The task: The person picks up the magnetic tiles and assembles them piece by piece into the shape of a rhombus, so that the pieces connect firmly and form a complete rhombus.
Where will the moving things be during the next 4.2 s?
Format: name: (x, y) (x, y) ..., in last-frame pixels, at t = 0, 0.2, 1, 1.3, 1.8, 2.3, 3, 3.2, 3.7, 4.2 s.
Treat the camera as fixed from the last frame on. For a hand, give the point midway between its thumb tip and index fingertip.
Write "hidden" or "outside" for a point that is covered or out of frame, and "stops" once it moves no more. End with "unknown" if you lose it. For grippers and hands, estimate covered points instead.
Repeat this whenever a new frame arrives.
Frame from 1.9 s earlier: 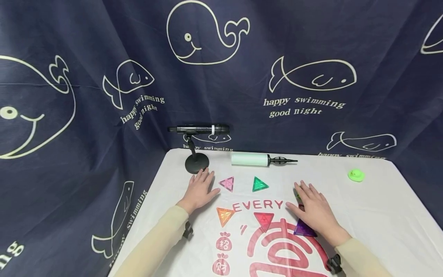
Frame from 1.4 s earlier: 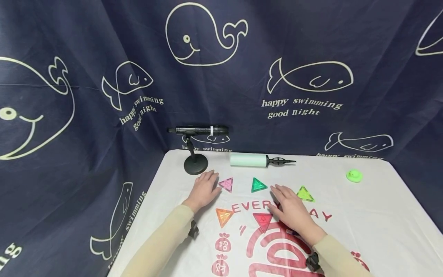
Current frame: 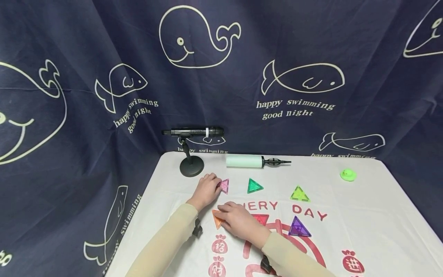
orange triangular magnetic tile: (218, 218) (218, 218) (222, 212) (223, 208) (225, 201) (226, 194) (225, 188) stops
right hand: (220, 219) (221, 221) (226, 214) (229, 211) (231, 204) (231, 199) (228, 192) (228, 191) (228, 190) (233, 188)

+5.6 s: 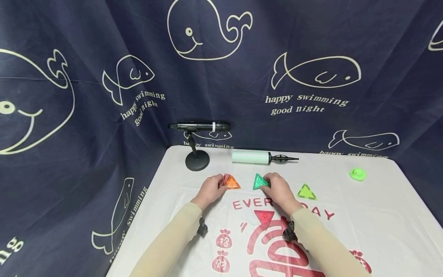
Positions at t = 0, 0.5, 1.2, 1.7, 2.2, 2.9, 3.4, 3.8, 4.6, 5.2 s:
dark green triangular magnetic tile: (260, 182) (260, 182) (253, 183) (246, 183) (241, 181) (237, 179) stops
right hand: (267, 183) (270, 184) (263, 186) (254, 189) (247, 189) (243, 186) stops

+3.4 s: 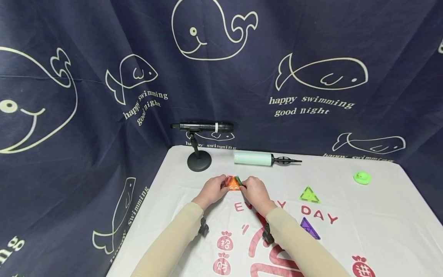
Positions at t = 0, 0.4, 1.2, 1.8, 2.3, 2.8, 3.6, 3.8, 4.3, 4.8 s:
left hand: (232, 188) (232, 188) (233, 188) (233, 188) (232, 187) (233, 189) (257, 203) (261, 208) (268, 216) (268, 220)
right hand: (244, 188) (245, 189) (245, 188) (245, 188) (248, 187) (257, 188) (283, 188) (290, 189) (304, 192) (314, 197)

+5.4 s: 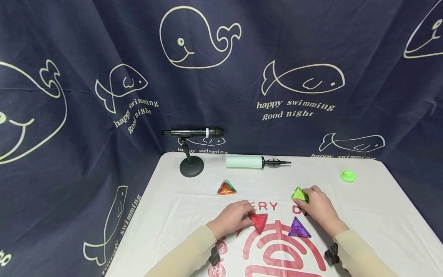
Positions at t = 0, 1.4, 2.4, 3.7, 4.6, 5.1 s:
red triangular magnetic tile: (259, 222) (250, 208) (250, 202) (253, 193) (255, 190) (255, 190)
lime green triangular magnetic tile: (299, 195) (294, 195) (285, 195) (266, 196) (262, 193) (261, 193)
left hand: (259, 221) (249, 214) (251, 208) (255, 199) (256, 196) (257, 195)
right hand: (305, 199) (299, 197) (288, 195) (267, 196) (262, 196) (261, 195)

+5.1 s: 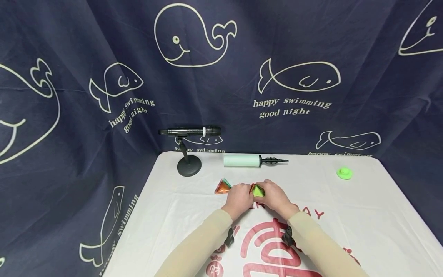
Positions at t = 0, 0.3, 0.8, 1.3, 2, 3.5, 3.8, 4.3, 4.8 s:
right hand: (259, 194) (259, 193) (259, 193) (261, 192) (275, 197) (299, 226) (298, 227) (298, 226) (299, 223)

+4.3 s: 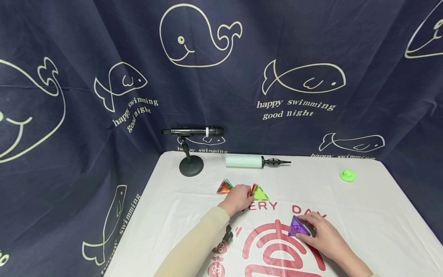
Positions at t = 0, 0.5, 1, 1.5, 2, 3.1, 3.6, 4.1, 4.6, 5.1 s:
purple triangular magnetic tile: (298, 227) (298, 225) (298, 222) (292, 211) (281, 202) (267, 191) (264, 189) stops
right hand: (300, 228) (301, 225) (307, 226) (302, 217) (290, 207) (275, 197) (273, 195) stops

